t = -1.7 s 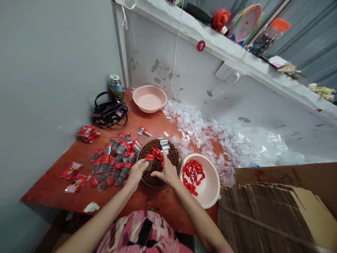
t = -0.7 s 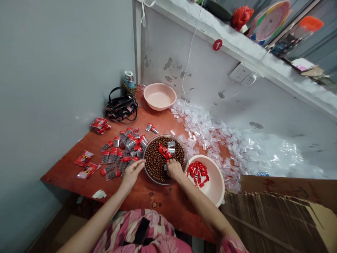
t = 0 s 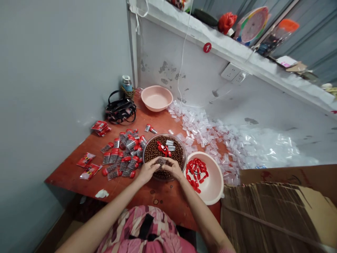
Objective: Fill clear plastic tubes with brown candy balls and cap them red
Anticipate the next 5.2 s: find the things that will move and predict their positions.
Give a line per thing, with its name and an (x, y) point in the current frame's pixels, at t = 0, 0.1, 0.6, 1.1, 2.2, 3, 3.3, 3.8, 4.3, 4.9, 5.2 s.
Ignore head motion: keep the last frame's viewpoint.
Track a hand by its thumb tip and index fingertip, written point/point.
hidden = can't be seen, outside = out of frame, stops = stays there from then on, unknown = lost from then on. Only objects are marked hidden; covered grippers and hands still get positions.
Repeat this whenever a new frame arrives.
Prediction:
clear plastic tube: (161, 162) (162, 162) (161, 162) (160, 173) (161, 166) (166, 161) (166, 163) (166, 162) (165, 166) (162, 166) (166, 169)
red plastic cap: hidden hidden hidden hidden hidden (171, 159) (177, 158) (171, 161) (170, 167) (166, 164) (169, 169)
left hand: (159, 165)/(160, 157) (161, 164)/(163, 157) (159, 164)/(159, 160) (160, 174)/(161, 170) (161, 166)/(162, 161) (165, 160)/(167, 157) (165, 163)/(168, 158) (165, 162)/(168, 158) (164, 168)/(168, 164) (163, 167)/(166, 163) (165, 169)/(168, 166)
right hand: (163, 167)/(161, 158) (165, 166)/(164, 159) (183, 166)/(181, 162) (179, 167)/(176, 165) (173, 161)/(171, 157) (172, 163)/(173, 160) (174, 162)/(176, 154) (172, 165)/(172, 157) (170, 170)/(170, 165) (178, 171)/(174, 164) (179, 168)/(175, 165)

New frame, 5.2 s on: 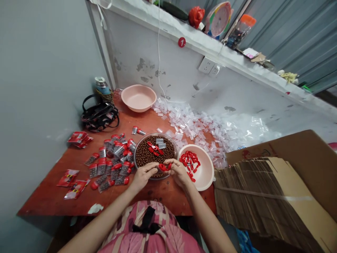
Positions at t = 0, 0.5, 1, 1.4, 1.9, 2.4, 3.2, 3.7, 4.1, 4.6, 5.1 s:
clear plastic tube: (162, 145) (162, 145) (161, 145) (161, 151) (155, 162) (155, 163) (147, 163) (144, 163) (148, 160) (151, 165) (151, 164)
red plastic cap: hidden hidden hidden hidden hidden hidden (161, 152) (154, 146) (152, 157) (154, 163) (154, 162)
left hand: (158, 169)/(160, 165) (154, 168)/(157, 163) (116, 159)/(116, 155) (128, 168)/(129, 164) (136, 171)/(137, 167) (152, 166)/(154, 159) (146, 164)/(148, 161) (144, 163)/(145, 159) (149, 162)/(150, 158) (151, 166)/(154, 164) (151, 165)/(153, 161)
right hand: (171, 165)/(167, 163) (160, 162)/(153, 165) (162, 147)/(160, 146) (163, 154)/(161, 150) (152, 165)/(151, 157) (157, 167)/(156, 157) (164, 152)/(162, 150) (155, 147)/(156, 146) (155, 161)/(152, 155) (157, 167)/(153, 163) (155, 167)/(151, 154)

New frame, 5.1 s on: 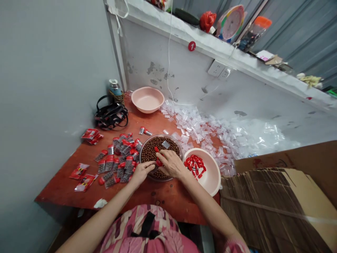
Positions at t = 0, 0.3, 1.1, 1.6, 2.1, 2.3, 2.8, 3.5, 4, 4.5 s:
clear plastic tube: (165, 144) (165, 144) (165, 144) (168, 147) (162, 150) (162, 153) (161, 158) (155, 156) (148, 160) (149, 161)
left hand: (155, 165)/(158, 162) (154, 162)/(155, 158) (129, 152)/(126, 149) (135, 161)/(135, 158) (153, 156)/(152, 149) (159, 155)/(161, 150) (161, 161)/(163, 156) (154, 159)/(156, 154) (148, 161)/(148, 157) (146, 162)/(147, 158)
right hand: (160, 168)/(156, 154) (152, 170)/(158, 152) (165, 148)/(167, 141) (167, 150)/(166, 149) (162, 154)/(161, 147) (163, 157)/(161, 150) (166, 160)/(164, 155) (171, 151)/(168, 147) (164, 158)/(165, 155) (158, 154)/(158, 151)

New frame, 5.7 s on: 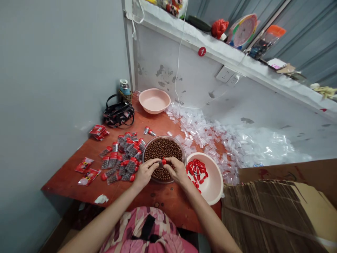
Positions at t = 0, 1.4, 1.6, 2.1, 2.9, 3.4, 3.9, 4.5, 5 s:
clear plastic tube: (160, 163) (158, 168) (149, 157) hidden hidden hidden hidden hidden hidden
red plastic cap: (164, 162) (161, 165) (154, 155) hidden hidden hidden hidden hidden hidden
clear plastic tube: hidden hidden hidden (168, 131) (167, 142) (162, 152) (168, 152) (162, 157) (168, 160)
red plastic cap: hidden (165, 160) (166, 159) (169, 166) stops
left hand: (158, 164)/(161, 160) (157, 166)/(159, 162) (148, 158)/(149, 154) (135, 159)/(133, 155) (142, 168)/(143, 165) (151, 161)/(151, 153) (160, 157)/(160, 152) (153, 163)/(152, 155) (165, 163)/(166, 158)
right hand: (166, 165)/(165, 161) (163, 160)/(156, 164) (171, 153)/(168, 152) (171, 134)/(167, 131) (167, 148)/(164, 144) (165, 153)/(161, 149) (168, 155)/(168, 149) (164, 157)/(161, 154) (174, 158)/(170, 153)

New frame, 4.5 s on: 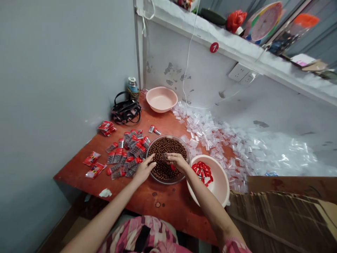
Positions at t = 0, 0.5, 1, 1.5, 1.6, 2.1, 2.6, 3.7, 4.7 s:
clear plastic tube: (165, 157) (172, 161) (168, 162) (161, 167) (160, 167) (169, 170) (171, 182) outside outside
red plastic cap: (173, 167) (173, 167) (173, 167) (171, 165) (173, 163) (171, 164) (181, 178) outside (132, 248)
left hand: (156, 163)/(155, 154) (169, 163)/(170, 159) (166, 163)/(168, 159) (160, 167)/(161, 164) (160, 166)/(162, 164) (170, 170)/(171, 167) (167, 183)/(171, 180) outside outside
right hand: (168, 157)/(165, 154) (178, 160)/(174, 154) (176, 156)/(173, 156) (172, 168)/(174, 165) (173, 166)/(173, 164) (175, 172)/(173, 167) (182, 187)/(182, 177) outside outside/(134, 249)

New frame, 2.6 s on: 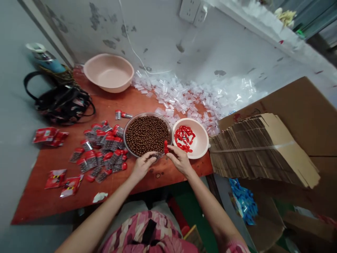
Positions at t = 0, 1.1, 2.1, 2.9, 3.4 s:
clear plastic tube: (158, 155) (197, 228) (146, 237) hidden hidden
red plastic cap: (166, 148) (204, 232) (146, 224) hidden hidden
red stool with cardboard seat: (191, 233) hidden hidden outside outside
left hand: (155, 158)/(157, 154) (194, 228)/(194, 216) (143, 241)/(146, 229) (127, 215)/(128, 207) outside
right hand: (169, 154)/(166, 146) (208, 233)/(198, 228) (144, 245)/(147, 218) outside outside

